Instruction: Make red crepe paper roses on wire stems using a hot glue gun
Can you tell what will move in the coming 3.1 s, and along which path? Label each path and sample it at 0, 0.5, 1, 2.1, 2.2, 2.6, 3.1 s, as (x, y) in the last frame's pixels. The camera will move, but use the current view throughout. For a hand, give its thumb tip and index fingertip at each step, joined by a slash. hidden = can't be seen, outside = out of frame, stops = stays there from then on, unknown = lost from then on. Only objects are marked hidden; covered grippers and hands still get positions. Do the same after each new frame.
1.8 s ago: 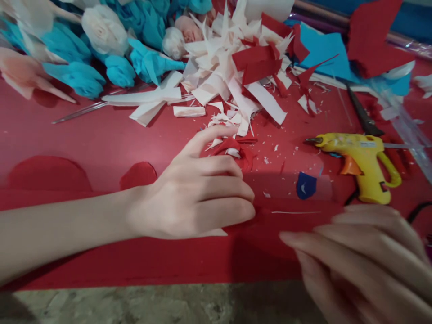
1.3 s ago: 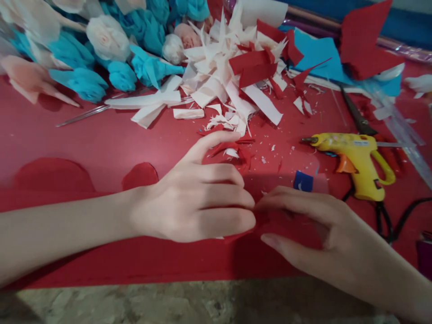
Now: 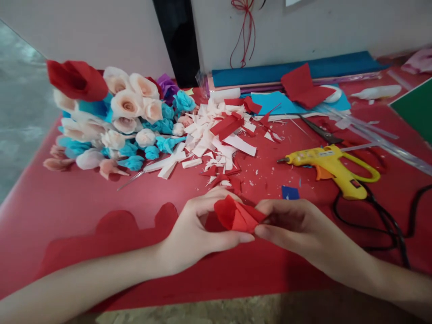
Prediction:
red crepe paper rose on wire stem: (238, 214) (236, 212) (234, 208) (237, 226) (236, 226) (238, 218) (236, 222)
left hand: (251, 240)/(251, 224) (248, 230)/(246, 204) (246, 222)/(240, 202) (249, 235)/(250, 220) (247, 234)/(249, 220) (244, 224)/(250, 215) (247, 229)/(249, 218)
right hand: (253, 230)/(257, 233) (253, 226)/(257, 232) (252, 225)/(254, 229) (259, 229)/(258, 231) (258, 228)/(257, 231) (260, 230)/(254, 219) (257, 223)/(253, 223)

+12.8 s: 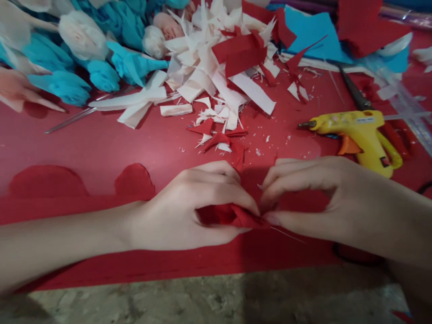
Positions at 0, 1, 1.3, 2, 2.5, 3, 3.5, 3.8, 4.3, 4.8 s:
red crepe paper rose on wire stem: (240, 216) (236, 209) (236, 205) (233, 198) (228, 183) (223, 174) (223, 172) (227, 181) (227, 177) (233, 155)
left hand: (246, 223)/(261, 218) (247, 222)/(254, 210) (247, 221)/(253, 206) (246, 212)/(253, 200) (243, 202)/(248, 185) (245, 192)/(246, 181) (246, 189)/(246, 176) (243, 198)/(252, 180) (236, 197)/(250, 144) (253, 195)/(247, 165)
right hand: (267, 214)/(261, 216) (263, 219)/(260, 211) (262, 213)/(259, 208) (268, 206)/(258, 202) (287, 202)/(266, 195) (293, 213)/(254, 195) (282, 220)/(270, 222) (285, 214)/(263, 211) (273, 210)/(248, 215) (289, 240)/(244, 237)

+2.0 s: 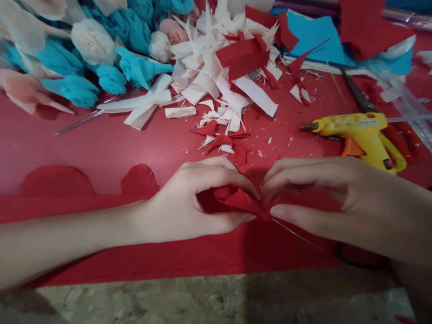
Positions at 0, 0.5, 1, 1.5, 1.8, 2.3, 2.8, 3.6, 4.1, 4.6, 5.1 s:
red crepe paper rose on wire stem: (236, 199) (232, 185) (226, 175) (226, 174) (230, 182) (231, 178) (237, 157) (229, 141) (248, 130) hidden hidden
left hand: (249, 212)/(256, 201) (246, 203)/(251, 187) (248, 193)/(249, 182) (249, 191)/(249, 177) (246, 199)/(255, 181) (239, 198)/(253, 147) (256, 196)/(250, 167) unknown
right hand: (271, 207)/(261, 203) (289, 203)/(268, 196) (295, 215)/(257, 197) (284, 221)/(272, 222) (287, 215)/(265, 212) (276, 211)/(251, 216) (291, 240)/(248, 236) unknown

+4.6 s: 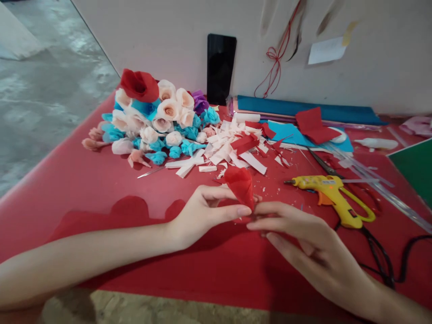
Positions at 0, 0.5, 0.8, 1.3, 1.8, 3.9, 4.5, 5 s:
red crepe paper rose on wire stem: (240, 185) (238, 182) (234, 182) (230, 203) (234, 220) hidden (222, 161) (227, 169)
left hand: (250, 210)/(258, 202) (248, 209)/(250, 209) (246, 206)/(250, 197) (250, 223)/(247, 210) (254, 241)/(255, 219) unknown
right hand: (271, 236)/(250, 230) (305, 223)/(292, 231) (295, 202)/(287, 217) (268, 227)/(265, 221) (271, 232)/(264, 224) (293, 185)/(288, 184) (290, 184)/(284, 164) (276, 196)/(263, 201)

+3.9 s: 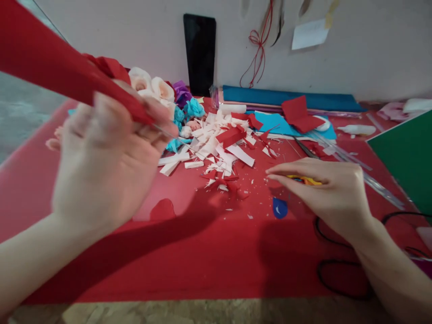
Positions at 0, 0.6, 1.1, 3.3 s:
red crepe paper rose on wire stem: hidden (198, 154) (206, 163) hidden
right hand: (278, 174)/(273, 174) (275, 174)/(268, 154) (261, 188)/(249, 193) unknown

